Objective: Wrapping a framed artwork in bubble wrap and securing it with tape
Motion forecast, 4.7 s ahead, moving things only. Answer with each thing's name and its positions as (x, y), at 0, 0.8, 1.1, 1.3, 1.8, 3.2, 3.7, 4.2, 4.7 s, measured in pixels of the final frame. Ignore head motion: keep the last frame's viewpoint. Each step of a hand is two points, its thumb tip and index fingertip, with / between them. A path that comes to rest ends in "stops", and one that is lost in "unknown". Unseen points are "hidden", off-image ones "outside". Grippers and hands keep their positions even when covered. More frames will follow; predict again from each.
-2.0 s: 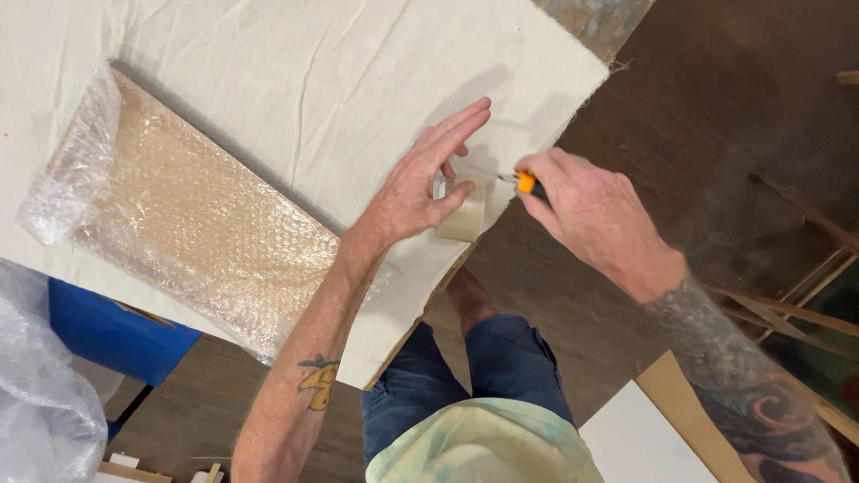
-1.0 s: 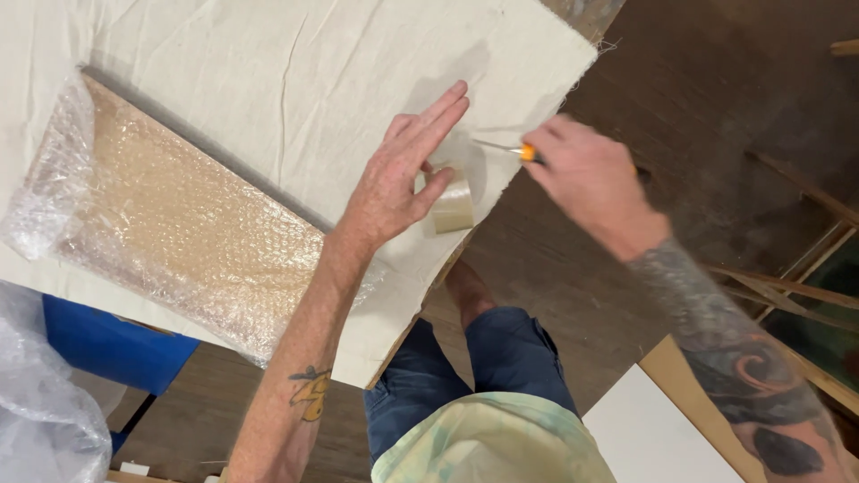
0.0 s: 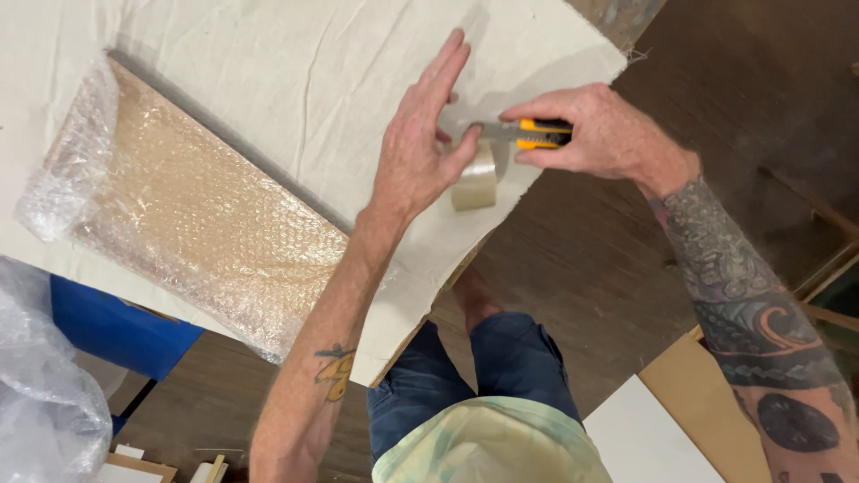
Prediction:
yellow and black utility knife: (540, 133) (538, 65) (570, 80) (570, 80) (570, 80) (570, 80) (570, 80) hidden hidden
bubble-wrapped framed artwork: (192, 212) (192, 212) (192, 212) (192, 212) (192, 212) (192, 212) (192, 212) (289, 274) (292, 274)
strip of clear tape: (459, 64) (360, 116) (449, 266) (494, 320) (462, 370) (459, 330) hidden hidden hidden
left hand: (474, 131)/(462, 46) (402, 208)/(370, 159) (474, 316)/(460, 281) (505, 356)/(504, 335) (471, 368)/(461, 359) (467, 337)/(459, 321) (341, 403)/(327, 397) (298, 362)/(306, 353) (294, 357)/(300, 354)
right hand: (522, 161)/(506, 119) (517, 82)/(503, 65) (458, 265)/(452, 242) (491, 307)/(489, 300) (435, 360)/(434, 353) (437, 344)/(440, 318) (447, 327)/(443, 315) (338, 322)/(334, 326) (319, 336)/(312, 334)

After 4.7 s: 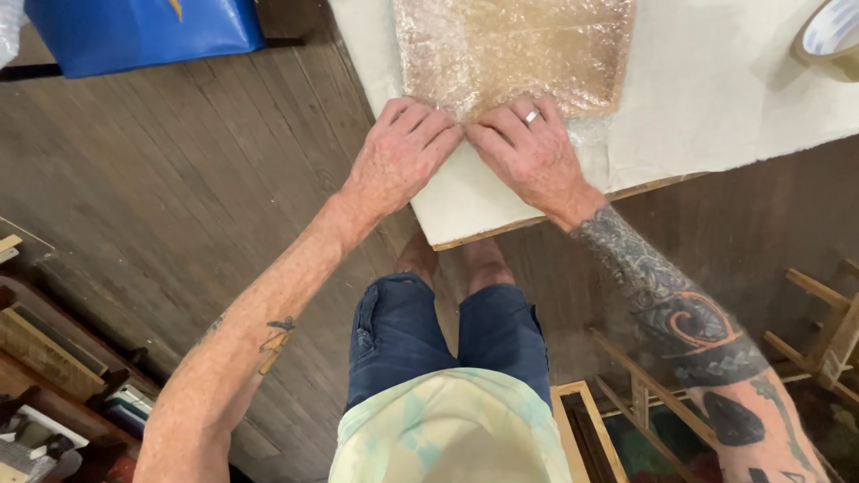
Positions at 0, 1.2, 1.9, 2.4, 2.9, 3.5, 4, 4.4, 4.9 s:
bubble-wrapped framed artwork: (514, 43) (514, 33) (511, 26) (511, 31) (511, 30) (515, 31) (509, 28) (508, 26) (507, 39)
left hand: (459, 131)/(451, 138) (444, 167)/(453, 160) (413, 136)/(409, 131) (412, 149)/(409, 145) (417, 143)/(426, 154) (419, 140)/(423, 154) (444, 145)/(438, 130) (436, 137)/(424, 142) (433, 142)/(428, 139)
right hand: (472, 137)/(472, 128) (471, 144)/(456, 133) (461, 143)/(452, 145) (455, 146)/(447, 145) (447, 150)/(439, 137) (449, 135)/(447, 135) (445, 141)/(449, 132) (452, 148)/(449, 116) (563, 132)/(559, 131)

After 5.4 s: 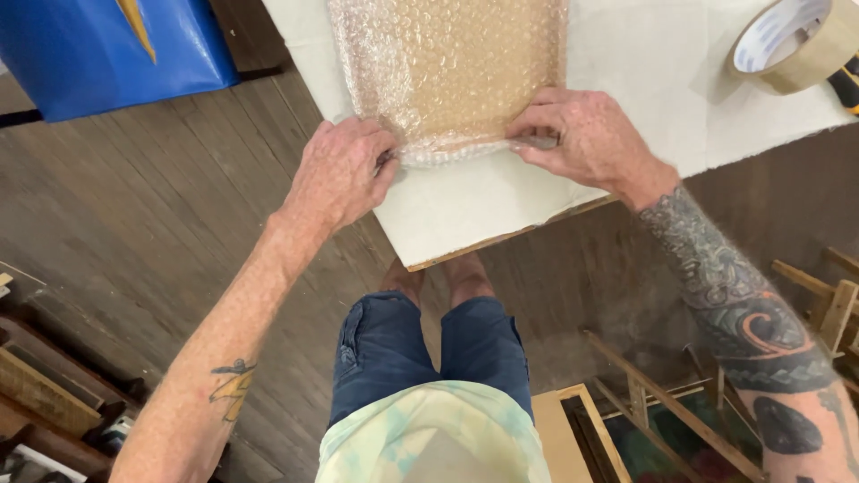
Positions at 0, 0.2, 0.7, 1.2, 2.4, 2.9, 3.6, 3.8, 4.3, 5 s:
left hand: (391, 159)/(392, 157) (386, 158)/(386, 161) (387, 159)/(385, 158) (388, 156)/(381, 159) (386, 153)/(383, 159) (382, 153)/(382, 158) (389, 153)/(393, 151) (391, 154)/(391, 153) (410, 157)/(395, 150) (441, 152)/(450, 135)
right hand: (513, 148)/(511, 133) (518, 145)/(533, 118) (542, 148)/(532, 145) (559, 135)/(556, 132) (501, 141)/(494, 143) (496, 138)/(491, 124) (479, 149)/(464, 148) (460, 152)/(466, 142) (460, 152)/(462, 140) (459, 144)/(455, 133)

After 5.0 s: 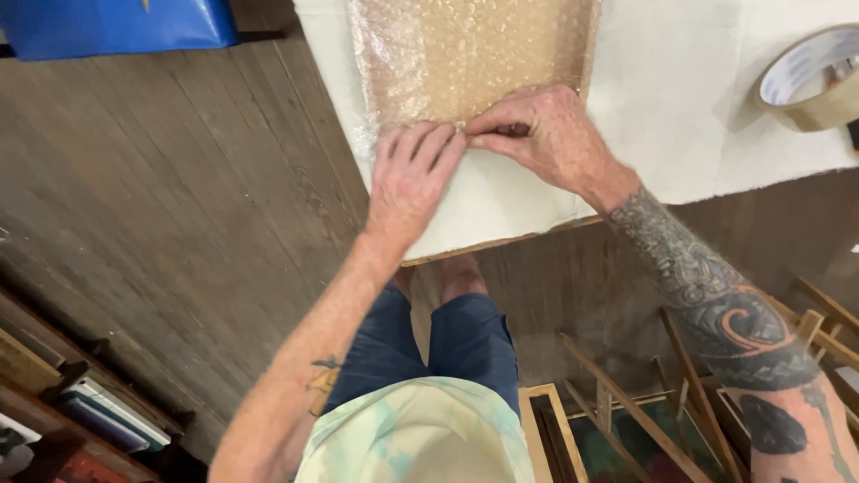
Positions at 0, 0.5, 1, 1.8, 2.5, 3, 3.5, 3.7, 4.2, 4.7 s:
bubble-wrapped framed artwork: (474, 51) (471, 63) (473, 72) (475, 88) (466, 78) (462, 68) (470, 68) (471, 67) (469, 64) (472, 60)
strip of clear tape: hidden hidden hidden (502, 242) (525, 301) (461, 139) (472, 133) (474, 130) (476, 126) (471, 121)
left hand: (449, 152)/(461, 136) (456, 141)/(462, 134) (459, 145)/(462, 133) (453, 145)/(459, 133) (455, 150)/(454, 134) (452, 146)/(452, 134) (453, 150)/(452, 136) (453, 150)/(451, 135) (459, 157)/(450, 134) (452, 131)/(440, 139)
right hand: (470, 146)/(467, 135) (543, 145)/(541, 131) (547, 125)/(548, 115) (484, 250)/(501, 233) (535, 309)/(537, 298) (472, 147)/(471, 133) (476, 128)/(481, 118) (474, 143)/(481, 114) (472, 139)/(481, 110) (479, 132)/(476, 94)

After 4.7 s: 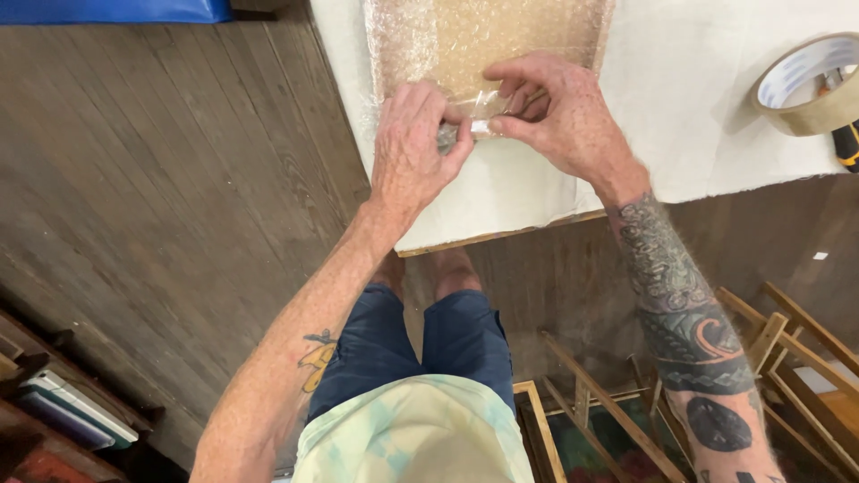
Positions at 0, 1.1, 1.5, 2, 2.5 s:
bubble-wrapped framed artwork: (486, 46) (488, 47) (491, 44) (491, 23) outside
left hand: (461, 118)/(449, 125) (437, 110)/(460, 111) (438, 103)/(458, 105) (451, 102)/(455, 107) (379, 37)/outside
right hand: (487, 120)/(488, 81) (504, 112)/(497, 111) (548, 114)/(536, 103) (513, 152)/(499, 111) (586, 21)/outside

